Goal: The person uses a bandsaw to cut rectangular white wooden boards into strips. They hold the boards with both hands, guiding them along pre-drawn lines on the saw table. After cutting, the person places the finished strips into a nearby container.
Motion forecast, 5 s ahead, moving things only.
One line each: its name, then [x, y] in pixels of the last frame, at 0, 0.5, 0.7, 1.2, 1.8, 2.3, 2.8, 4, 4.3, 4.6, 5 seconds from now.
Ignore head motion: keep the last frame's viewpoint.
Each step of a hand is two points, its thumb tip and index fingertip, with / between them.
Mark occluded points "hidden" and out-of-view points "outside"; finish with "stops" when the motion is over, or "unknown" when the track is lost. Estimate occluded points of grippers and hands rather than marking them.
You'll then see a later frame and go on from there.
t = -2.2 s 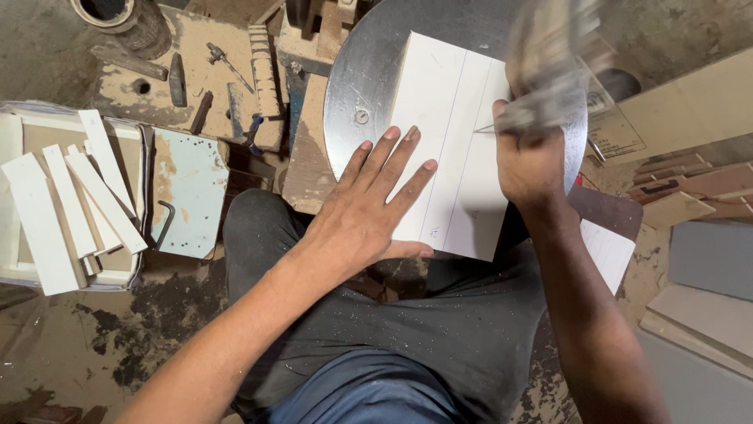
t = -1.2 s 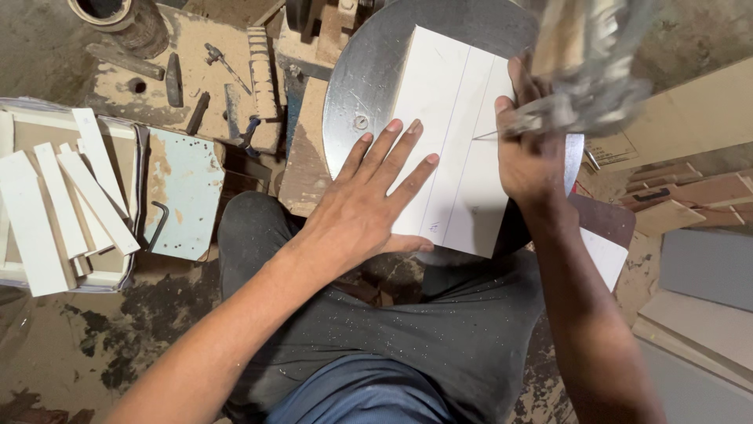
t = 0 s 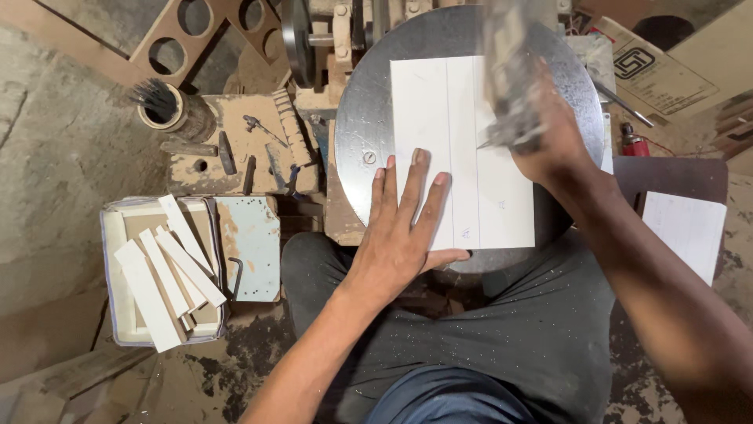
white board with pen lines: [459, 153] [460, 150] [465, 146] [463, 155] [466, 150] [467, 141] [463, 137] [462, 131] [460, 128] [454, 125] [456, 122]
left hand: [466, 265]/[441, 174] [463, 258]/[438, 164] [464, 257]/[443, 163] [469, 266]/[448, 182] [468, 259]/[445, 168] [466, 253]/[445, 163] [465, 248]/[444, 160] [463, 242]/[441, 151] [464, 238]/[441, 149] [462, 237]/[439, 146] [462, 236]/[438, 143]
right hand: [526, 85]/[512, 93] [505, 130]/[525, 64] [546, 83]/[528, 84] [512, 105]/[512, 92] [525, 153]/[569, 103] [512, 177]/[520, 158] [511, 170]/[524, 128] [515, 166]/[517, 152] [514, 164]/[515, 152] [518, 164]/[514, 152] [514, 158]/[510, 147]

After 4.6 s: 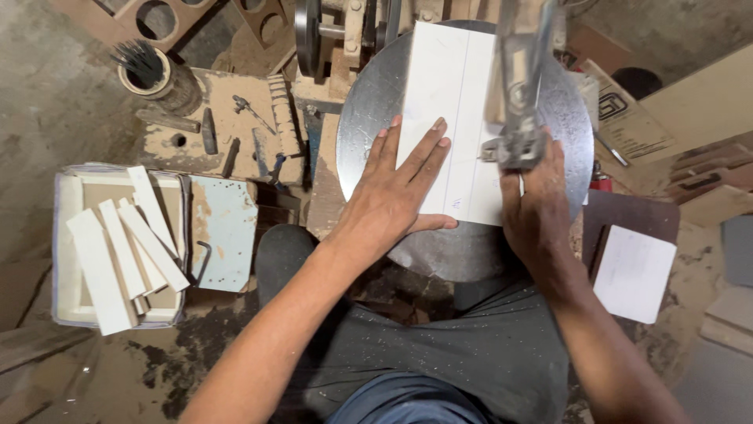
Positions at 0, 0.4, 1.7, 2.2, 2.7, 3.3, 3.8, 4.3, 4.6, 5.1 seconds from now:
white board with pen lines: [459, 122] [461, 121] [467, 115] [467, 115] [467, 113] [468, 113] [467, 110] stops
left hand: [453, 234]/[443, 141] [453, 232]/[443, 137] [458, 222]/[448, 127] [460, 220]/[452, 125] [459, 218]/[453, 123] [457, 213]/[450, 120] [459, 210]/[449, 116] [458, 208]/[450, 115] [458, 211]/[453, 118] [462, 201]/[453, 108]
right hand: [513, 170]/[510, 159] [509, 165]/[505, 154] [515, 159]/[515, 138] [515, 161]/[525, 113] [518, 168]/[523, 146] [516, 164]/[526, 127] [510, 151]/[512, 141] [510, 159]/[514, 120] [519, 159]/[523, 116] [516, 152]/[528, 121]

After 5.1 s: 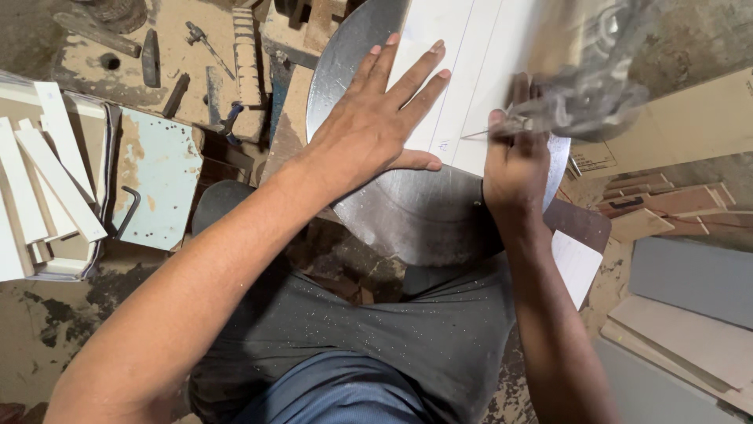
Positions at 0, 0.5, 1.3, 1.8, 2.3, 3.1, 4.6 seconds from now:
white board with pen lines: [462, 71] [459, 69] [457, 60] [460, 57] [450, 57] [399, 133] [411, 229]
wide white wooden strip: hidden hidden hidden hidden hidden [545, 232] [8, 166]
left hand: [439, 174]/[445, 71] [439, 172]/[443, 70] [440, 167]/[446, 63] [441, 162]/[448, 56] [437, 160]/[443, 52] [389, 242]/[364, 144] [367, 316]/[394, 252]
right hand: [498, 130]/[518, 99] [494, 116]/[501, 105] [514, 126]/[521, 92] [525, 118]/[532, 104] [513, 124]/[526, 98] [516, 273]/[532, 251] [411, 316]/[407, 312]

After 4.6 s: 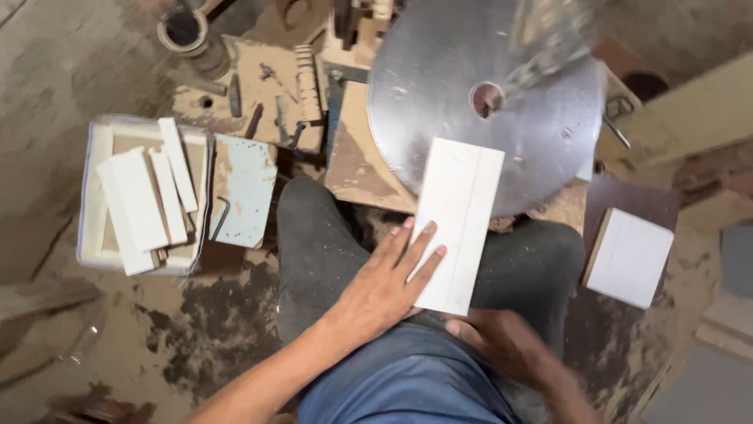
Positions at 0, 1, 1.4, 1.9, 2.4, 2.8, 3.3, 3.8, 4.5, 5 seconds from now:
white board with pen lines: [456, 226] [460, 204] [459, 200] [458, 198] [458, 194] [457, 192] [454, 191] [455, 189] [455, 184] [455, 182]
left hand: [423, 309]/[443, 245] [439, 302]/[439, 203] [437, 298]/[438, 199] [438, 297]/[438, 194] [435, 295]/[437, 192] [436, 289]/[436, 188] [430, 286]/[435, 186] [430, 284]/[434, 185] stops
right hand: [463, 313]/[459, 312] [490, 171]/[507, 138] [489, 167]/[505, 134] [490, 164]/[505, 133] [489, 160]/[502, 130] [490, 158]/[503, 127] [489, 158]/[502, 125] [489, 158]/[504, 126] [491, 151]/[501, 121] [492, 151]/[504, 120]

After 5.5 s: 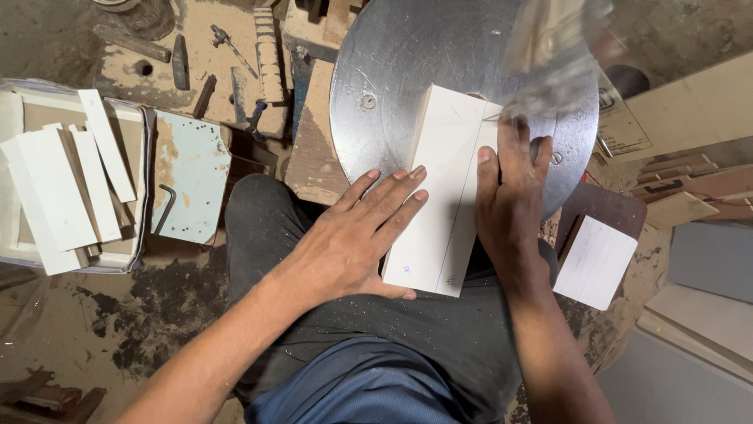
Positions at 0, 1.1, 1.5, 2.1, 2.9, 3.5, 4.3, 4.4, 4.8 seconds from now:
white board with pen lines: [444, 191] [448, 185] [450, 183] [451, 179] [451, 178] [452, 173] stops
left hand: [410, 304]/[421, 191] [414, 302]/[426, 183] [415, 299]/[427, 181] [418, 294]/[427, 177] [418, 293]/[430, 173] [418, 291]/[429, 169] [416, 288]/[430, 166] stops
right hand: [489, 152]/[503, 117] [495, 148]/[514, 111] [496, 144]/[514, 108] [497, 142]/[511, 113] [499, 139]/[509, 111] [500, 140]/[501, 128] [502, 132]/[520, 94] stops

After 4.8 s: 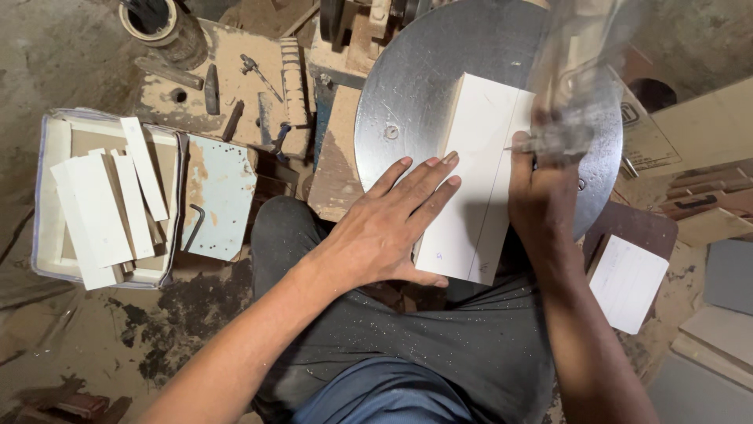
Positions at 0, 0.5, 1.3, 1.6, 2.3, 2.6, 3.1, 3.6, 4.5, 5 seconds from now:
white board with pen lines: [475, 179] [477, 176] [475, 171] [473, 167] [475, 158] [477, 155] [478, 152] [473, 143] [478, 141] [478, 137]
left hand: [442, 292]/[454, 176] [443, 289]/[455, 172] [443, 283]/[455, 165] [446, 276]/[456, 164] [440, 270]/[460, 154] [442, 267]/[459, 151] [443, 262]/[458, 148] [443, 258]/[457, 143] [445, 254]/[458, 139] [445, 253]/[459, 137]
right hand: [523, 141]/[542, 106] [520, 137]/[527, 129] [517, 134]/[542, 97] [514, 130]/[531, 91] [517, 122]/[540, 96] [532, 117]/[553, 82] [519, 138]/[531, 103] [513, 143]/[526, 106] [515, 141]/[533, 105] [519, 138]/[535, 103]

